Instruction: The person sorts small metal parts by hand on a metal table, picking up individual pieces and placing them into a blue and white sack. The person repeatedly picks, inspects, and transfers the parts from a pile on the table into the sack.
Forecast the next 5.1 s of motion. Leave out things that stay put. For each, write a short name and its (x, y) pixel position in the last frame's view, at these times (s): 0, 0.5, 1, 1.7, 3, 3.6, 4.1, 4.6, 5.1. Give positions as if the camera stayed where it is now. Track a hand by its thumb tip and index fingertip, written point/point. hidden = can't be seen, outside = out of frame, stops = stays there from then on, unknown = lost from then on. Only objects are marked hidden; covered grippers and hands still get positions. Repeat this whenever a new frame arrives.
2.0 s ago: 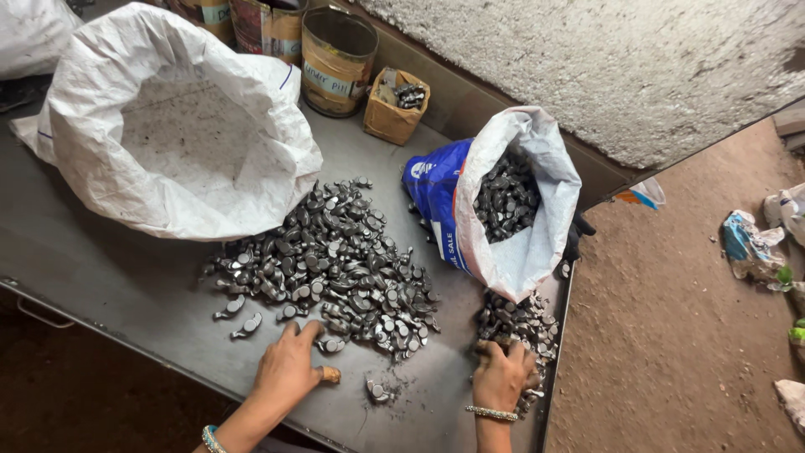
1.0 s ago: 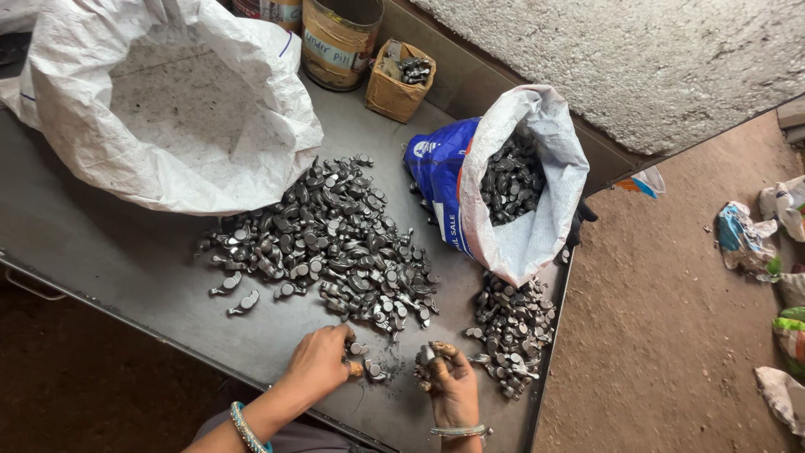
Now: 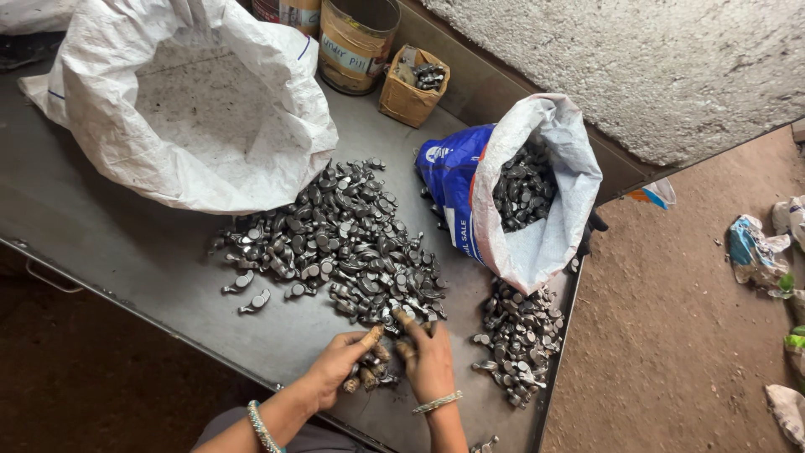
handful of small metal parts: (369, 367) (369, 369) (371, 364) (369, 363) (370, 358) (369, 361) (336, 338) (356, 358) (364, 364)
small curved metal part: hidden hidden hidden hidden hidden hidden (382, 374) (431, 368) (440, 367)
left hand: (376, 330)/(385, 347) (376, 350)/(373, 353) (403, 385)/(394, 353) (400, 379)/(395, 362) (401, 369)/(393, 352) (397, 371)/(394, 362) (361, 340)/(357, 323) (371, 367)/(370, 346) (385, 374)/(377, 357)
right hand: (402, 346)/(405, 314) (414, 370)/(430, 356) (435, 359)/(433, 345) (434, 365)/(435, 359) (427, 360)/(429, 346) (427, 370)/(423, 355) (422, 366)/(439, 348) (442, 371)/(433, 359) (458, 368)/(449, 356)

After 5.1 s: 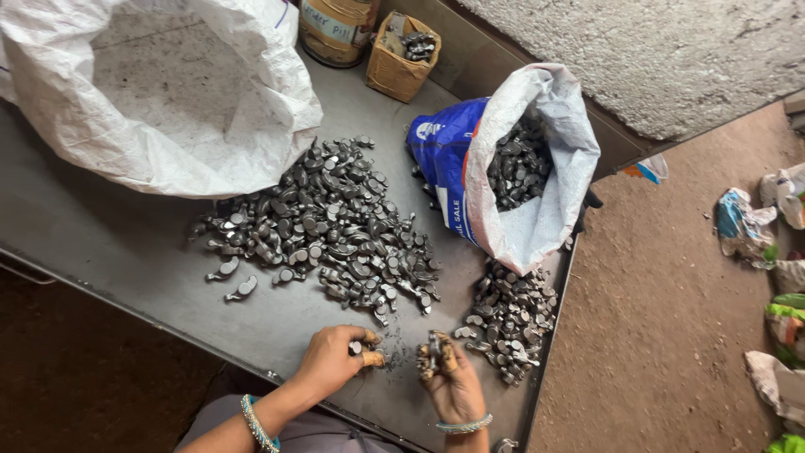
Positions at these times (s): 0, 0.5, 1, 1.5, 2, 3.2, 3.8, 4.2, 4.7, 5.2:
handful of small metal parts: (357, 347) (338, 327) (363, 344) (371, 365) (366, 366) (343, 312) (352, 340) (303, 310) (339, 330) (344, 335)
small curved metal part: hidden hidden (400, 346) (406, 346) (404, 349) (427, 351) hidden hidden hidden hidden
small curved metal part: hidden hidden hidden hidden hidden hidden hidden (378, 342) (423, 355) (428, 351)
left hand: (378, 356)/(370, 339) (363, 324)/(354, 317) (389, 346)/(387, 339) (386, 340)/(393, 352) (383, 339)/(388, 349) (354, 322)/(350, 307) (342, 305)/(358, 314) (323, 307)/(325, 291) (355, 328)/(349, 314) (358, 326)/(357, 326)
right hand: (452, 348)/(443, 336) (381, 329)/(395, 309) (413, 349)/(417, 338) (420, 343)/(417, 342) (410, 346)/(411, 345) (439, 360)/(432, 335) (389, 336)/(386, 316) (377, 350)/(390, 336) (437, 364)/(431, 331) (440, 363)/(437, 333)

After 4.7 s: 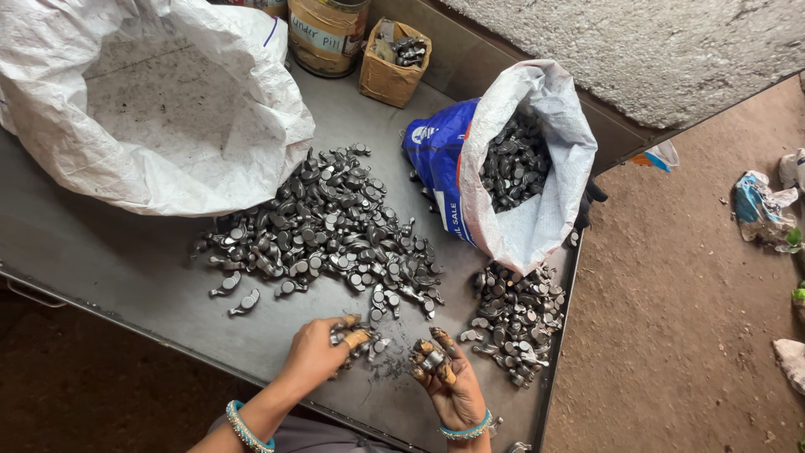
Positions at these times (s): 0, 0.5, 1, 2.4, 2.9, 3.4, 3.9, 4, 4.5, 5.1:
handful of small metal parts: (346, 338) (351, 343) (347, 345) (358, 358) (358, 345) (387, 329) (392, 340) (392, 344) (373, 334) (366, 341)
small curved metal part: hidden hidden hidden hidden (429, 299) (426, 317) (423, 325) (431, 327) hidden hidden
left hand: (361, 336)/(355, 321) (364, 334)/(363, 334) (361, 331)/(363, 331) (380, 343)/(377, 348) (378, 336)/(373, 333) (413, 324)/(408, 311) (406, 322)/(399, 314) (401, 315)/(402, 318) (374, 304)/(385, 320) (369, 309)/(378, 324)
right hand: (446, 368)/(438, 335) (448, 367)/(444, 337) (450, 332)/(450, 317) (485, 326)/(495, 323) (423, 308)/(439, 290) (441, 322)/(433, 308) (441, 322)/(431, 320) (434, 323)/(429, 325) (416, 305)/(431, 293) (504, 307)/(518, 304)

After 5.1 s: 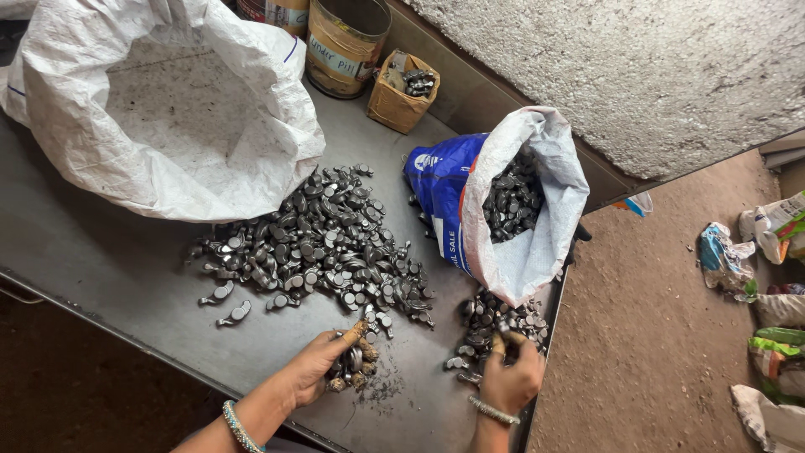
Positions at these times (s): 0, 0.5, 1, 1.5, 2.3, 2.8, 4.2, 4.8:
handful of small metal parts: (351, 361) (351, 374) (369, 374) (365, 374) (364, 378) (412, 316) hidden hidden
small curved metal part: hidden (413, 320) (402, 350) (392, 364) (428, 349) hidden hidden hidden
left hand: (357, 329)/(364, 345) (370, 353)/(375, 357) (383, 348)/(389, 345) (375, 342)/(387, 354) (374, 355)/(383, 363) (420, 281)/(428, 286) (389, 317)/(394, 296) (346, 368)/(361, 341)
right hand: (489, 336)/(503, 334) (424, 322)/(428, 310) (424, 350)/(416, 350) (415, 361)/(409, 363) (441, 356)/(441, 340) (482, 317)/(473, 316) (436, 383)/(434, 351) (426, 388)/(434, 347)

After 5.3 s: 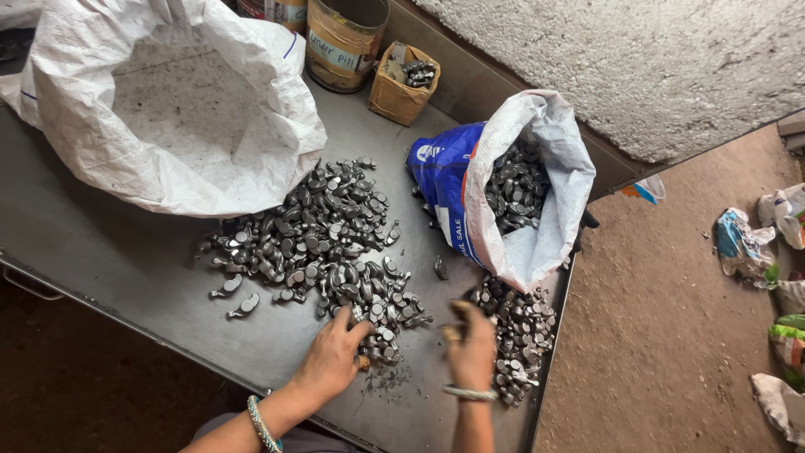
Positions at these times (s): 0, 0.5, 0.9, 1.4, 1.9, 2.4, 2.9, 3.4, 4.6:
handful of small metal parts: (362, 342) (388, 340) (376, 334) (370, 333) (390, 342) (392, 353) (379, 343) (385, 349) (369, 340)
small curved metal part: hidden (413, 338) (506, 329) hidden hidden hidden hidden hidden hidden
small curved metal part: hidden hidden hidden (414, 313) (419, 341) (423, 349) hidden hidden hidden
left hand: (364, 360)/(367, 331) (409, 355)/(407, 325) (398, 343)/(389, 323) (383, 340)/(380, 319) (412, 353)/(408, 329) (410, 349)/(408, 347) (394, 330)/(399, 334) (405, 343)/(395, 330) (382, 333)/(370, 323)
right hand: (449, 328)/(460, 306) (431, 347)/(442, 338) (482, 321)/(493, 315) (422, 316)/(427, 307) (441, 350)/(454, 344) (442, 348)/(438, 338) (417, 307)/(421, 293) (433, 342)/(429, 328) (416, 335)/(423, 320)

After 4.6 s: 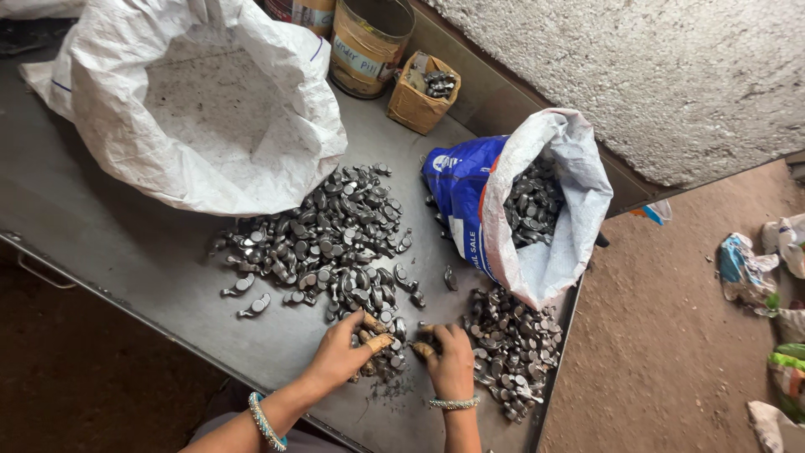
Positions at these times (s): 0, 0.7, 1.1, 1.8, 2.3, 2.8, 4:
small curved metal part: (425, 338) (448, 352) hidden hidden hidden hidden hidden
small curved metal part: (450, 278) (450, 278) (450, 278) (450, 278) (450, 278) (441, 308) hidden
left hand: (387, 340)/(376, 329) (392, 343)/(384, 338) (388, 326)/(397, 343) (388, 329)/(396, 345) (384, 326)/(396, 344) (379, 327)/(391, 338) (379, 324)/(404, 330)
right hand: (421, 344)/(428, 330) (455, 358)/(450, 335) (410, 311)/(427, 290) (447, 344)/(452, 326) (436, 305)/(444, 295) (448, 313)/(450, 300) (452, 354)/(438, 341)

